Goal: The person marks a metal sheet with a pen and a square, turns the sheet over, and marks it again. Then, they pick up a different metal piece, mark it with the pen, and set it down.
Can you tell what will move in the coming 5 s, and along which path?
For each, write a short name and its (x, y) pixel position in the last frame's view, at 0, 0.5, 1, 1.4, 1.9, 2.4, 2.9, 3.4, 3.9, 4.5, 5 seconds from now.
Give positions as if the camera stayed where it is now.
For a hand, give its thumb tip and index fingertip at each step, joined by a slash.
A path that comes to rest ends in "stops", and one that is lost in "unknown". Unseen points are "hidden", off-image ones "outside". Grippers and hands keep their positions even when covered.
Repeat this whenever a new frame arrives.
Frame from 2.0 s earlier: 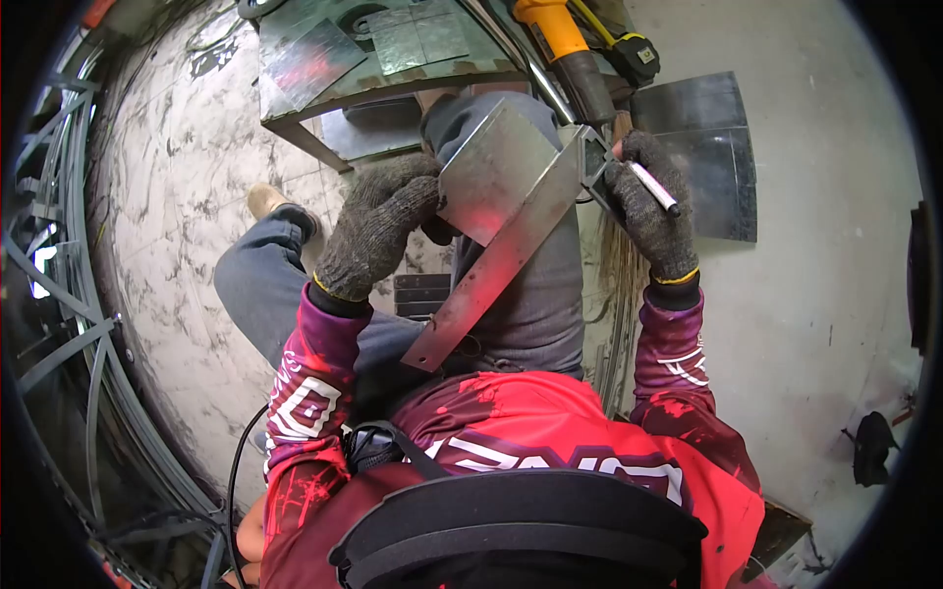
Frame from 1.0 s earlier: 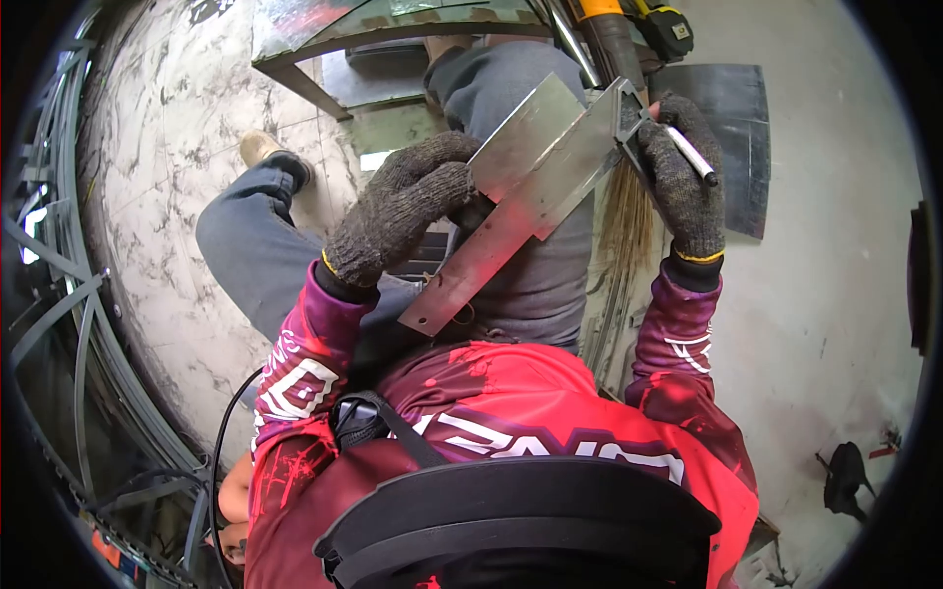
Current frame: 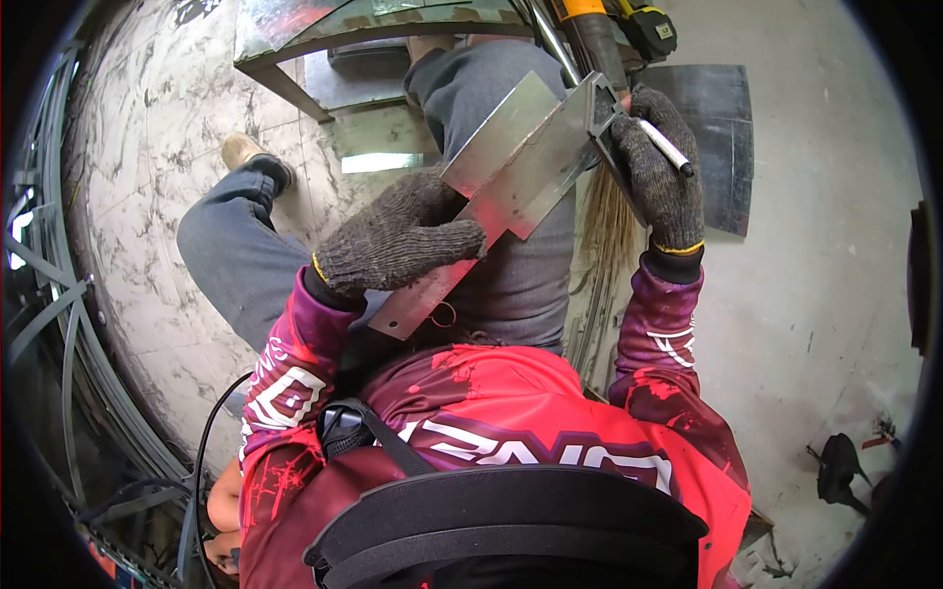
left hand: (482, 243)/(488, 210) (481, 242)/(492, 206) (480, 244)/(491, 207) (482, 245)/(491, 204) (480, 246)/(492, 202) (475, 244)/(489, 201) (475, 243)/(489, 199) (472, 240)/(483, 204) (468, 240)/(474, 208) (434, 206)/(453, 179) (465, 232)/(462, 225)

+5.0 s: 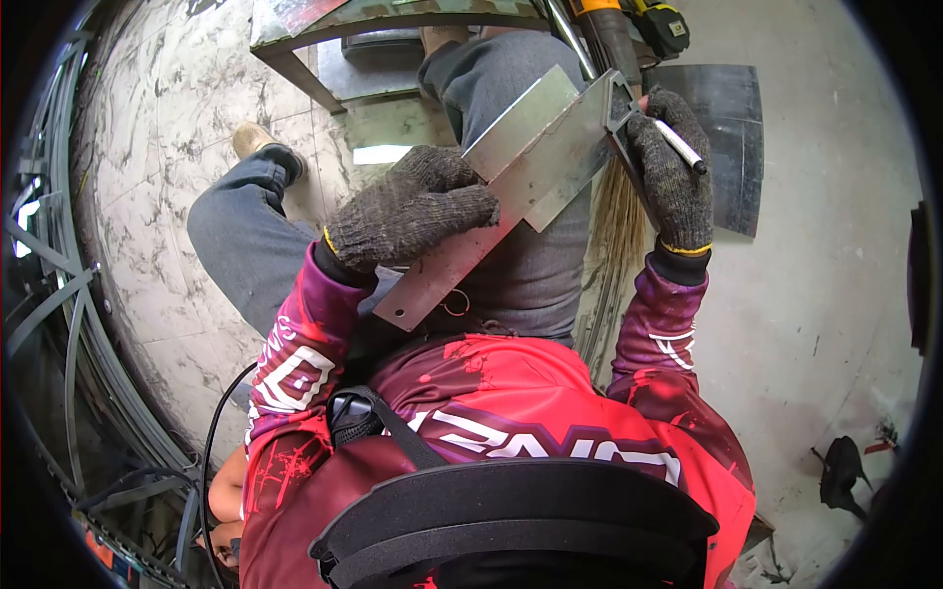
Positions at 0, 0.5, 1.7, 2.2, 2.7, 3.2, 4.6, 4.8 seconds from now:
white marker pen: (678, 144) (677, 143) (678, 147) (677, 147) (677, 144) (678, 143) (657, 138) (657, 137)
left hand: (481, 220)/(478, 213) (453, 233)/(479, 198) (482, 219)/(473, 221) (483, 221)/(479, 223) (484, 224)/(480, 224) (488, 226)/(480, 230) (475, 223)/(470, 222) (477, 225)/(473, 221)
right hand: (636, 123)/(638, 108) (636, 122)/(637, 109) (638, 123)/(638, 114) (637, 122)/(637, 109) (637, 120)/(638, 113) (635, 123)/(635, 115) (623, 114)/(631, 78) (621, 117)/(629, 82)

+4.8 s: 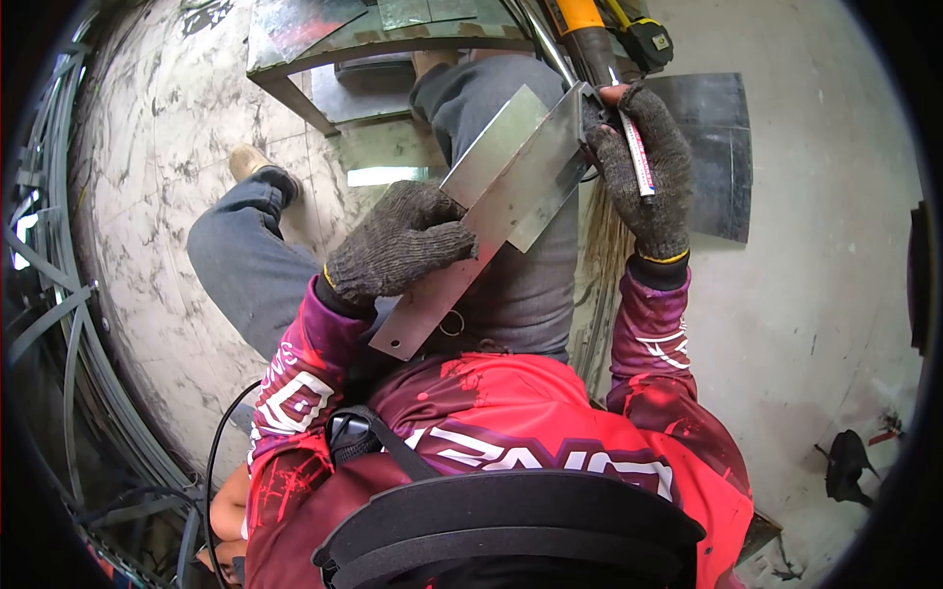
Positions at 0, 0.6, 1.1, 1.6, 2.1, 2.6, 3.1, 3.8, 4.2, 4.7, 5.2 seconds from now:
steel try square with black handle: (504, 206) (496, 215) (501, 209) (503, 209) (505, 211) (504, 210) (502, 211) (483, 246) (487, 236) (490, 222) (498, 208)
white marker pen: (637, 150) (665, 145) (645, 146) (644, 143) (644, 139) (647, 143) (671, 137) (531, 160) (534, 148) (562, 108) (592, 69)
right hand: (602, 133)/(608, 99) (626, 123)/(632, 91) (605, 130)/(608, 96) unknown

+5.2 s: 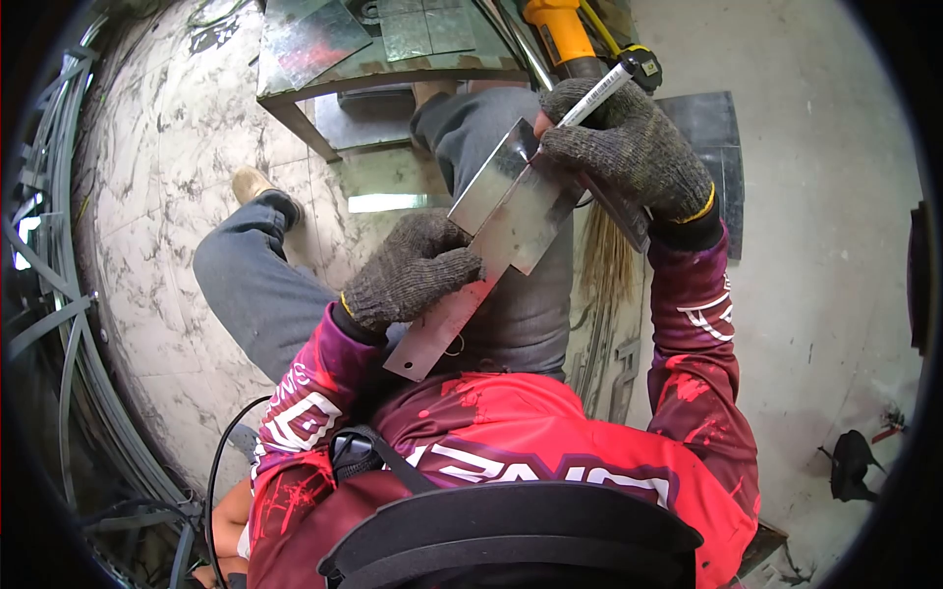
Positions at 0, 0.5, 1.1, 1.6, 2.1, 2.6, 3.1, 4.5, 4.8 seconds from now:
small square metal sheet: (505, 191) (504, 189) (507, 190) (507, 184) (506, 197) (505, 187) (513, 199) (507, 168) (506, 163)
steel try square with black handle: (502, 233) (502, 230) (507, 229) (512, 225) (507, 240) (517, 228) (512, 260) (501, 228) (507, 222)
white marker pen: (589, 100) (609, 81) (660, 132) (639, 183) (630, 194) (659, 204) (645, 215) (653, 192) (655, 197)
left hand: (475, 264)/(468, 263) (473, 262)/(468, 263) (473, 263)/(468, 265) (469, 259)/(468, 245) (462, 262)/(465, 240) (464, 218)/(467, 219) (484, 133)/(471, 146) (453, 194)/(462, 188) (482, 255)/(482, 230)
right hand: (544, 140)/(546, 116) (570, 114)/(565, 99) (619, 120)/(616, 97) (620, 170)/(628, 149) (616, 187)/(624, 178) (636, 191)/(638, 184) (624, 204)/(625, 193) (617, 192)/(615, 168) (616, 198)/(616, 176)

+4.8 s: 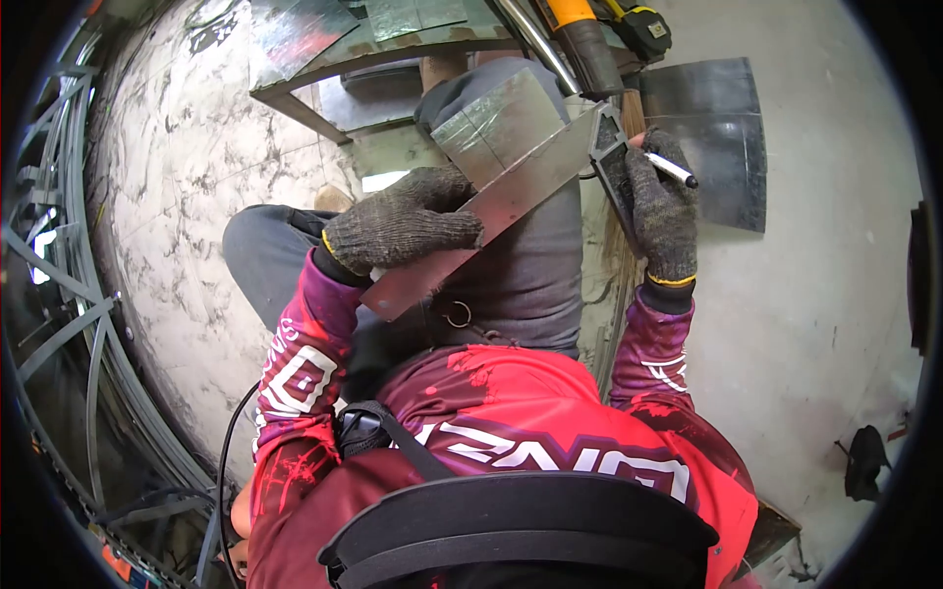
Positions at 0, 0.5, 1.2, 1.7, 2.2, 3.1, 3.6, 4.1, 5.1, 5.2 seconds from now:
white marker pen: (669, 168) (665, 161) (666, 163) (664, 162) (665, 158) (665, 160) (678, 162) (570, 151) (570, 103) (581, 94)
left hand: (478, 236)/(481, 209) (472, 239)/(472, 226) (466, 229)/(460, 218) (465, 231)/(465, 222) (462, 238)/(467, 225) stops
right hand: (627, 170)/(626, 146) (626, 163)/(621, 140) (627, 160)/(625, 147) (627, 157)/(623, 143) (622, 156)/(621, 141) (626, 149)/(628, 135) (640, 146)/(641, 129) (530, 172)/(526, 140) (533, 144)/(530, 122) (545, 130)/(541, 111)

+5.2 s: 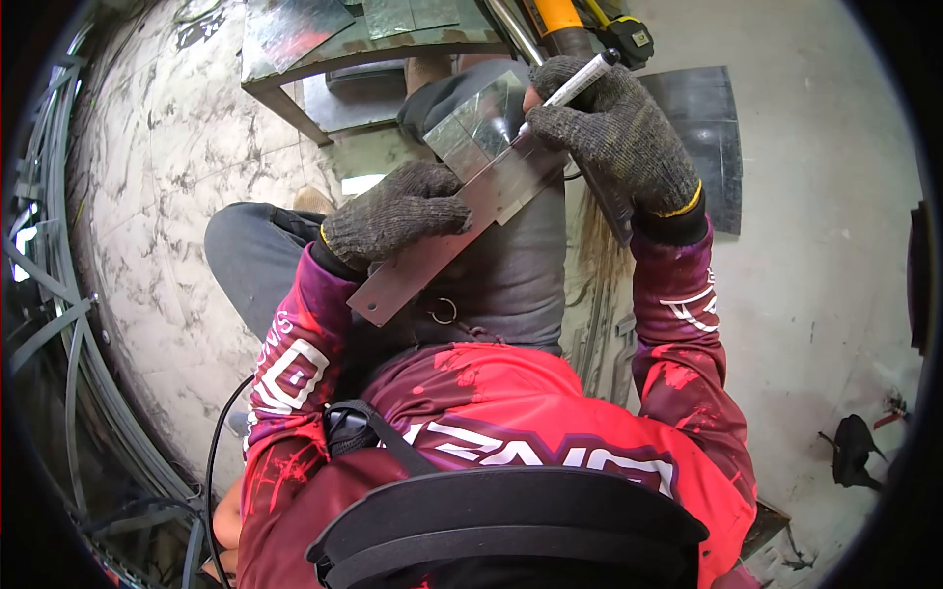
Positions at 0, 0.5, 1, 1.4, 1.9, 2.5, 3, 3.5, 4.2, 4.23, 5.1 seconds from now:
small square metal sheet: (492, 140) (490, 139) (473, 133) (474, 137) (494, 142) (491, 135) (393, 75) (423, 7) (431, 2) (431, 2) (443, 10)
steel try square with black handle: (492, 196) (490, 198) (480, 204) (482, 205) (492, 198) (489, 197) (485, 239) (506, 233) (500, 247) stops
white marker pen: (570, 88) (629, 63) (539, 131) (535, 134) (605, 77) (628, 160) (609, 238) (606, 233) (587, 228) stops
left hand: (456, 223)/(451, 219) (454, 224)/(450, 219) (455, 226)/(455, 216) (459, 220)/(457, 215) (458, 224)/(452, 223) (458, 211)/(459, 202) (356, 57)/(366, 57) outside (408, 32)/outside (408, 31)/outside (424, 25)/outside
right hand: (536, 120)/(532, 104) (585, 82)/(586, 69) (502, 164)/(495, 140) (494, 171)/(485, 146) (568, 92)/(566, 80) (606, 157)/(609, 146) (596, 222)/(602, 212) (595, 226)/(603, 204) (573, 219)/(583, 198) stops

